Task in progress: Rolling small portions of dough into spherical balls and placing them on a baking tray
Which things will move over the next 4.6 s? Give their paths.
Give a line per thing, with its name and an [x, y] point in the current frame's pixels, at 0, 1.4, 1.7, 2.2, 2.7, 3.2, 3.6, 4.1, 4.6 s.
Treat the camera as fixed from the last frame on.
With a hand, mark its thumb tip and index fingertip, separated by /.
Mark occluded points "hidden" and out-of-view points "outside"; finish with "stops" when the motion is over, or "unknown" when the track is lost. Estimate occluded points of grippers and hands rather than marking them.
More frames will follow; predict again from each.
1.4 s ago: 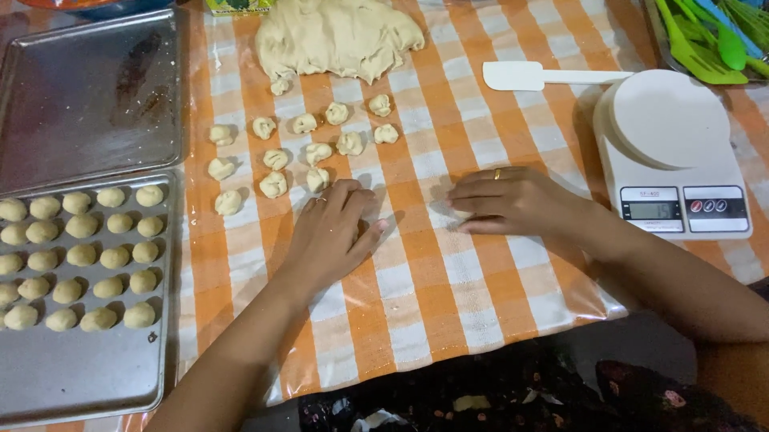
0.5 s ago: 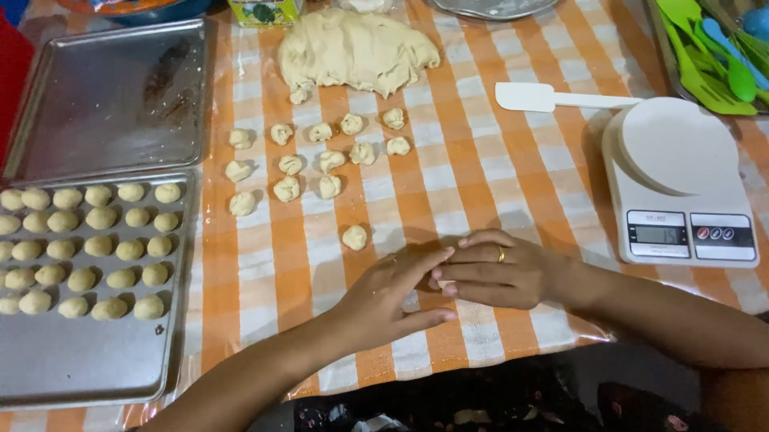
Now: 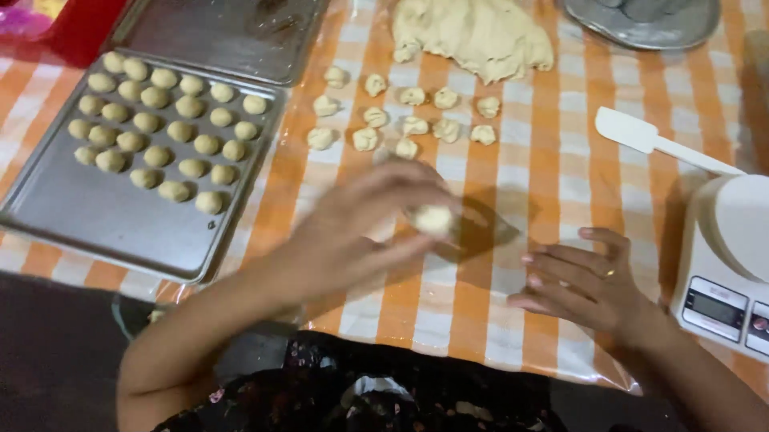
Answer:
small smooth dough ball: [433, 220] [59, 139] [78, 138] [78, 138] hidden hidden hidden hidden hidden
small dough portion: [413, 204] [413, 204] [413, 204] [449, 209] hidden hidden hidden hidden hidden
left hand: [433, 233]/[446, 202] [57, 146]/[43, 127] [91, 136]/[73, 97] [442, 226]/[443, 201] [448, 227]/[450, 194] [421, 164]/[414, 152] [418, 164]/[414, 156] stops
right hand: [503, 295]/[529, 279] [512, 301]/[509, 275] [510, 299]/[508, 272] [519, 299]/[513, 278] [490, 300]/[471, 262] [470, 269]/[457, 243] [454, 277]/[438, 252] [458, 288]/[433, 266] [471, 241]/[459, 212]

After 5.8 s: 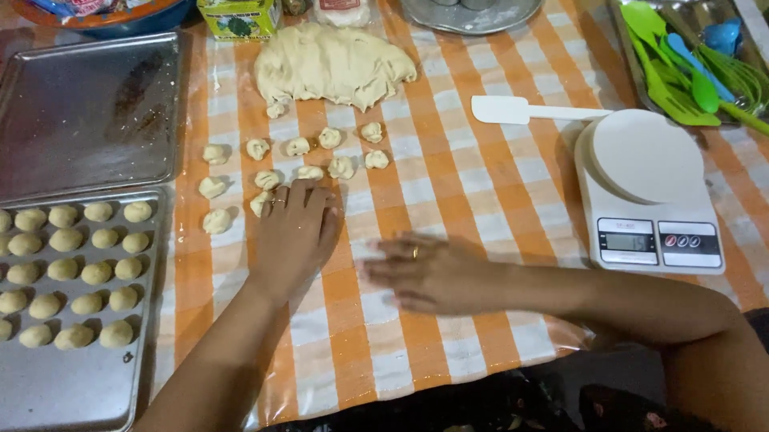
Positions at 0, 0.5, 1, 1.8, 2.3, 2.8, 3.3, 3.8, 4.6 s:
small dough portion: hidden hidden hidden hidden [436, 258] [439, 289] hidden hidden hidden
right hand: [390, 304]/[366, 283] [410, 261]/[391, 241] [426, 281]/[393, 258] [395, 275]/[366, 256] [422, 274]/[407, 272] [413, 306]/[399, 287] [428, 366]/[410, 354] [397, 342]/[370, 325] [420, 295]/[421, 290]

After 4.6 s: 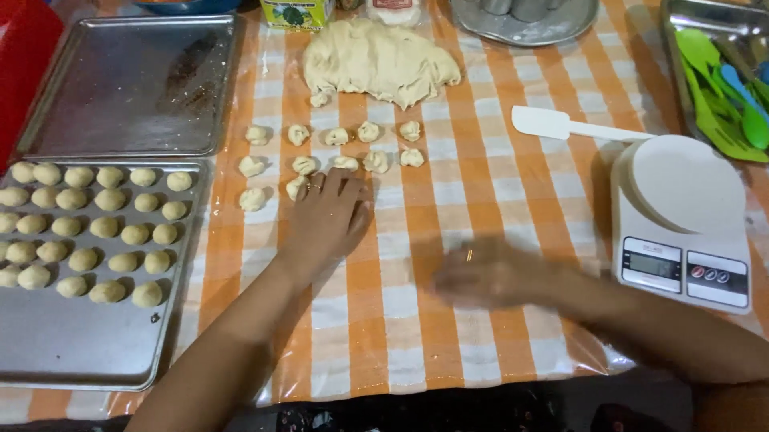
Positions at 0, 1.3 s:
right hand: [439, 295]/[440, 290] [447, 303]/[419, 281]

